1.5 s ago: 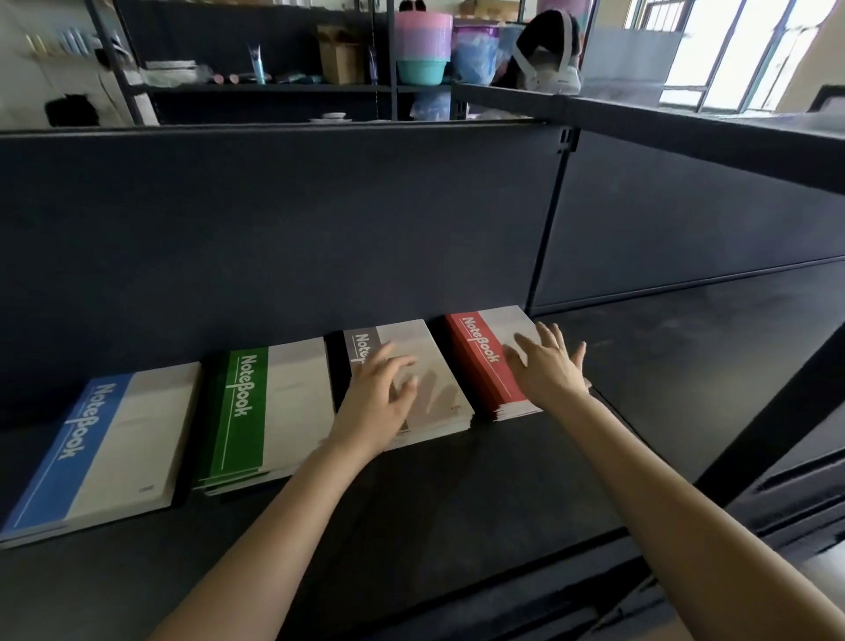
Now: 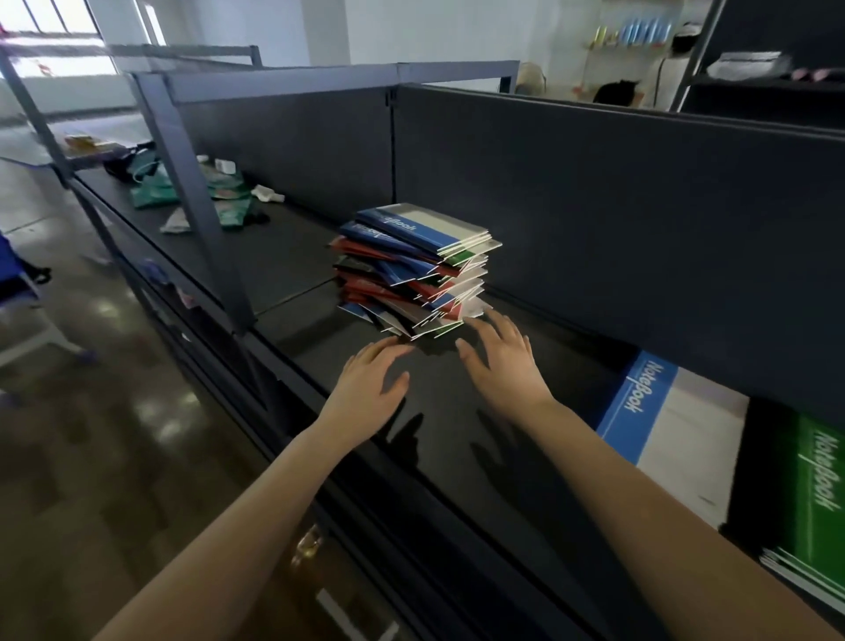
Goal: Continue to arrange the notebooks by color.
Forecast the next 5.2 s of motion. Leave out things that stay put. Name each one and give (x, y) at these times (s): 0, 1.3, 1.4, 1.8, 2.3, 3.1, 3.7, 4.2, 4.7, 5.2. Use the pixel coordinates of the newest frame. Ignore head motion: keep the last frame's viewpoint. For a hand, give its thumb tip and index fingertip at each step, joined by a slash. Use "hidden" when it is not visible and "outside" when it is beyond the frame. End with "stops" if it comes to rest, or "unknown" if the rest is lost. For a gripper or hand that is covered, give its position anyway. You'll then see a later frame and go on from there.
blue notebook: (422, 226) (422, 226) (421, 227) (420, 224) (425, 221) (377, 260) (356, 290) (364, 289) (315, 269) (371, 283)
red notebook: hidden hidden hidden hidden (371, 216) (371, 216) (411, 228) (403, 227) (352, 277) (405, 310)
left hand: (406, 368)/(412, 340) (356, 283)/(362, 258) (357, 285)/(362, 259) (352, 277)/(359, 250) (340, 271)/(341, 240) (351, 273)/(324, 232) (313, 289)/(291, 251) (321, 283)/(302, 248) (329, 282)/(304, 248) (378, 303)/(363, 262)
right hand: (459, 338)/(465, 312) (419, 246)/(438, 230) (420, 245)/(439, 232) (425, 236)/(437, 240) (431, 227)/(448, 232) (353, 288)/(383, 285) (431, 253)/(447, 239) (389, 253)/(403, 266) (321, 304)/(346, 306) (431, 315)/(468, 300)

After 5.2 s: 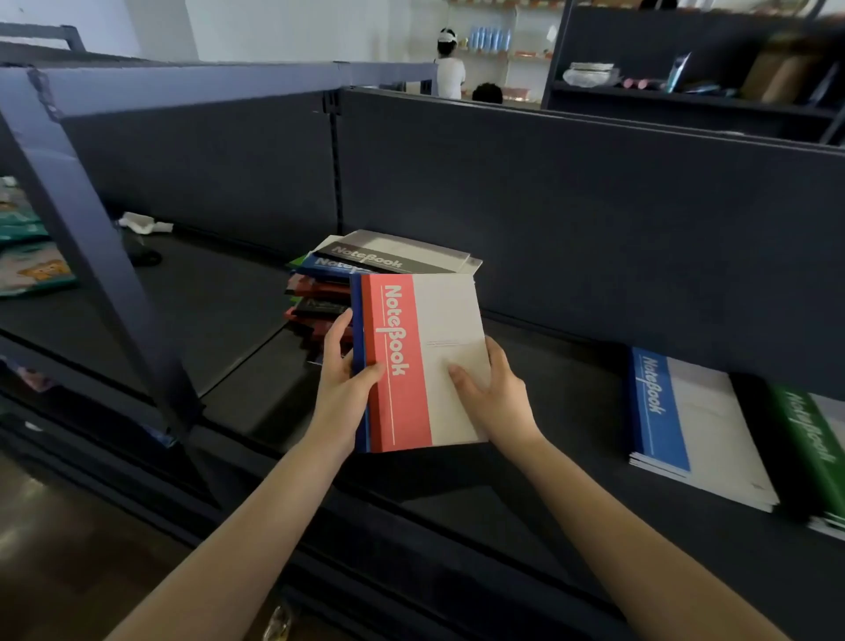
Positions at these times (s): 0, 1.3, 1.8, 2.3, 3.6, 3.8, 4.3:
blue notebook: (358, 330) outside outside outside outside outside outside
red notebook: (422, 359) outside outside outside outside stops
left hand: (390, 359)/(357, 309) outside outside outside outside outside outside
right hand: (455, 360)/(482, 333) outside outside outside outside outside outside

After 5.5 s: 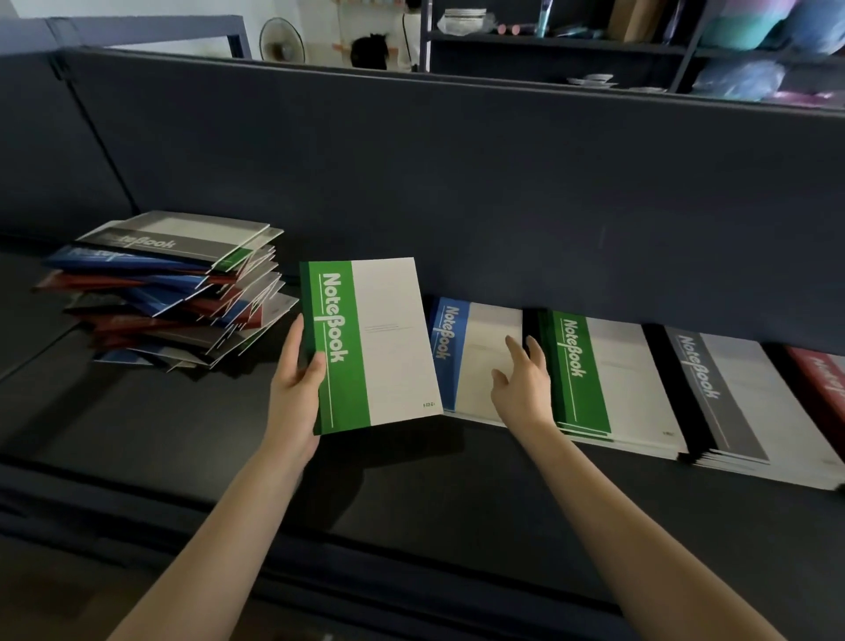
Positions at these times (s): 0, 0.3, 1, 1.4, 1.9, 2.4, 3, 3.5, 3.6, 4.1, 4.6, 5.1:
green notebook: (371, 344) (418, 339) (613, 363) (588, 375) stops
gray notebook: (178, 237) (178, 237) (178, 237) (178, 237) (178, 237) (178, 237) (178, 237) (178, 237) (178, 237) (178, 237) (116, 229) (94, 243)
left hand: (326, 357)/(310, 312) (373, 343)/(361, 300) (534, 381)/(528, 354) (534, 387)/(527, 358) (510, 358)/(515, 333) (376, 400)/(385, 369) (166, 506)/(168, 455) (169, 413)/(170, 373) (169, 398)/(169, 359) (125, 360)/(129, 323) (128, 372)/(131, 337) (75, 370)/(10, 328)
right hand: (500, 371)/(511, 333) (497, 341)/(512, 315) (651, 384)/(683, 340) (647, 393)/(635, 378) (594, 375)/(618, 348) (455, 380)/(465, 334) (234, 432)/(235, 375) (235, 310)/(239, 274) (228, 291)/(236, 256) (183, 266)/(202, 244) (179, 251)/(208, 254) (186, 264)/(212, 265)

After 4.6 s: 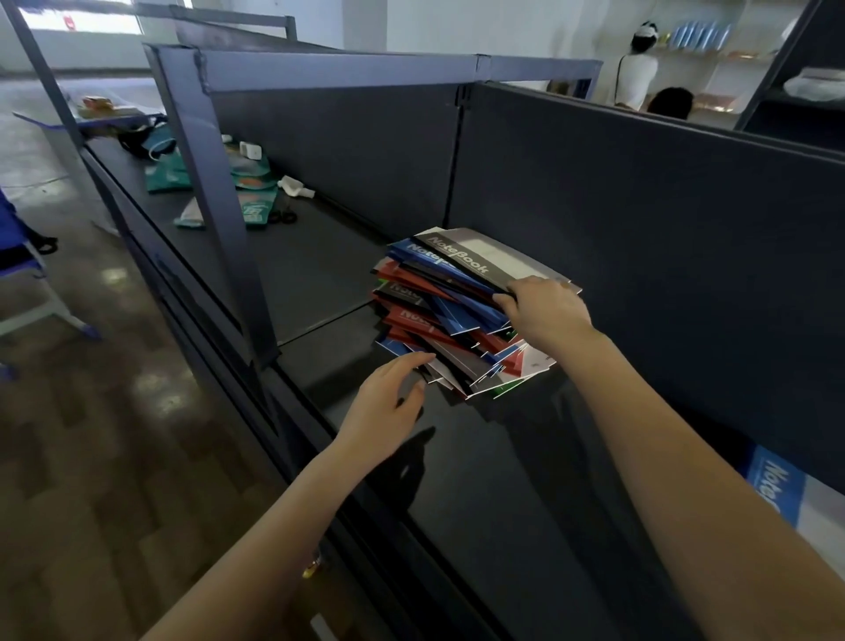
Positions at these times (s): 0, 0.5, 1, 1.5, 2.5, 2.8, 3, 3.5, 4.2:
gray notebook: (491, 263) (493, 275) (486, 390) (631, 488) outside outside outside outside outside
blue notebook: (436, 264) (457, 273) (404, 323) (564, 360) outside outside outside outside outside
left hand: (419, 382)/(432, 350) (400, 373)/(374, 316) (473, 413)/(431, 335) (596, 497)/(586, 397) outside outside outside outside outside
right hand: (497, 284)/(512, 292) (516, 307)/(527, 312) (474, 487)/(483, 460) (670, 504)/(735, 451) outside outside outside outside outside

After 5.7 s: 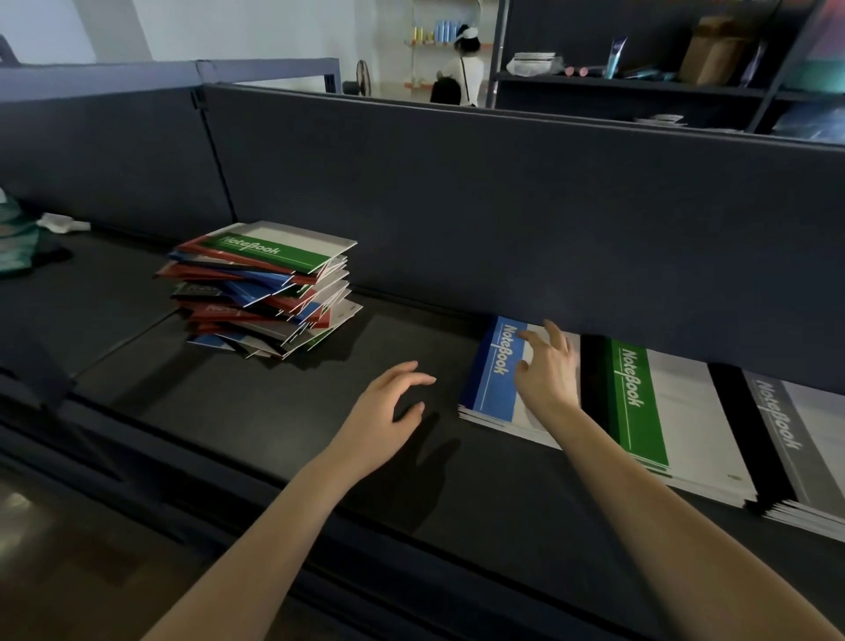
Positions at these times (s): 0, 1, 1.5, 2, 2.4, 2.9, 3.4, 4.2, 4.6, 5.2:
green notebook: (280, 246) (280, 246) (276, 243) (265, 235) (273, 238) (270, 241) (259, 234) (261, 317) (293, 364) (456, 366)
red notebook: (198, 246) (198, 246) (198, 246) (198, 246) (198, 246) (170, 231) (168, 240) (162, 258) (224, 266) (441, 252)
gray notebook: hidden hidden hidden hidden hidden hidden hidden hidden (208, 314) (376, 293)
left hand: (419, 402)/(431, 374) (241, 376)/(241, 340) (211, 376)/(194, 333) (204, 387)/(186, 343) (199, 395)/(179, 350) (213, 398)/(198, 354) (198, 395)/(174, 349) (280, 338)/(220, 297) (280, 380)/(252, 315) (426, 376)/(410, 304)
right hand: (522, 362)/(517, 327) (291, 275)/(306, 255) (265, 266)/(289, 260) (285, 251)/(298, 251) (285, 253)/(298, 254) (275, 261)/(295, 257) (284, 251)/(304, 255) (294, 379)/(282, 358) (319, 385)/(327, 358) (476, 360)/(505, 326)

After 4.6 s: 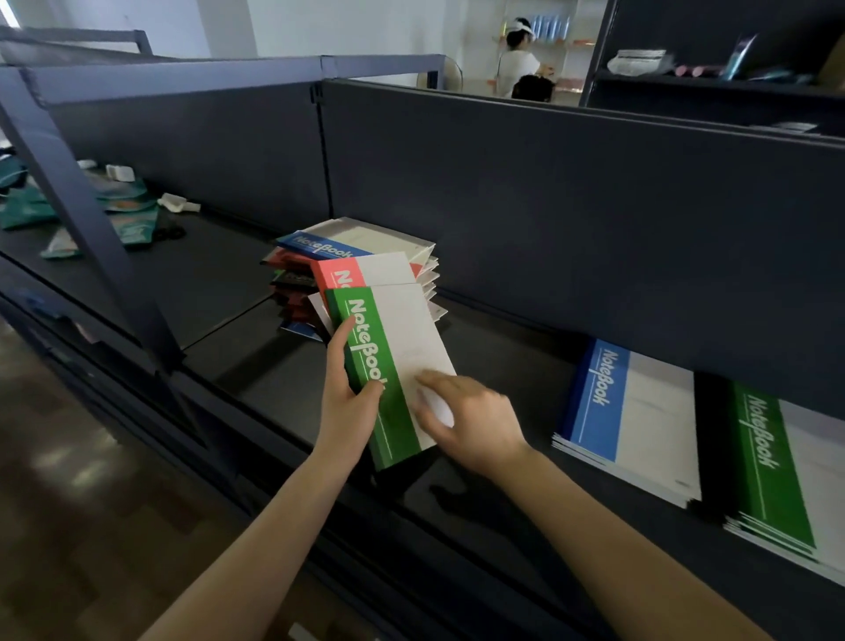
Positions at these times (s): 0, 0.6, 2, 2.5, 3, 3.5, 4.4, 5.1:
green notebook: (393, 370) (572, 397) outside (844, 491) stops
red notebook: (359, 271) (643, 286) outside outside outside outside outside outside
gray notebook: (318, 311) (487, 307) (685, 531) (696, 557) (806, 598) outside outside outside
left hand: (377, 383)/(359, 316) (534, 403)/(524, 323) (659, 417)/(655, 359) (674, 433)/(672, 378) (785, 458)/(790, 398) outside outside outside
right hand: (417, 395)/(422, 365) (590, 393)/(622, 357) outside outside outside outside outside outside

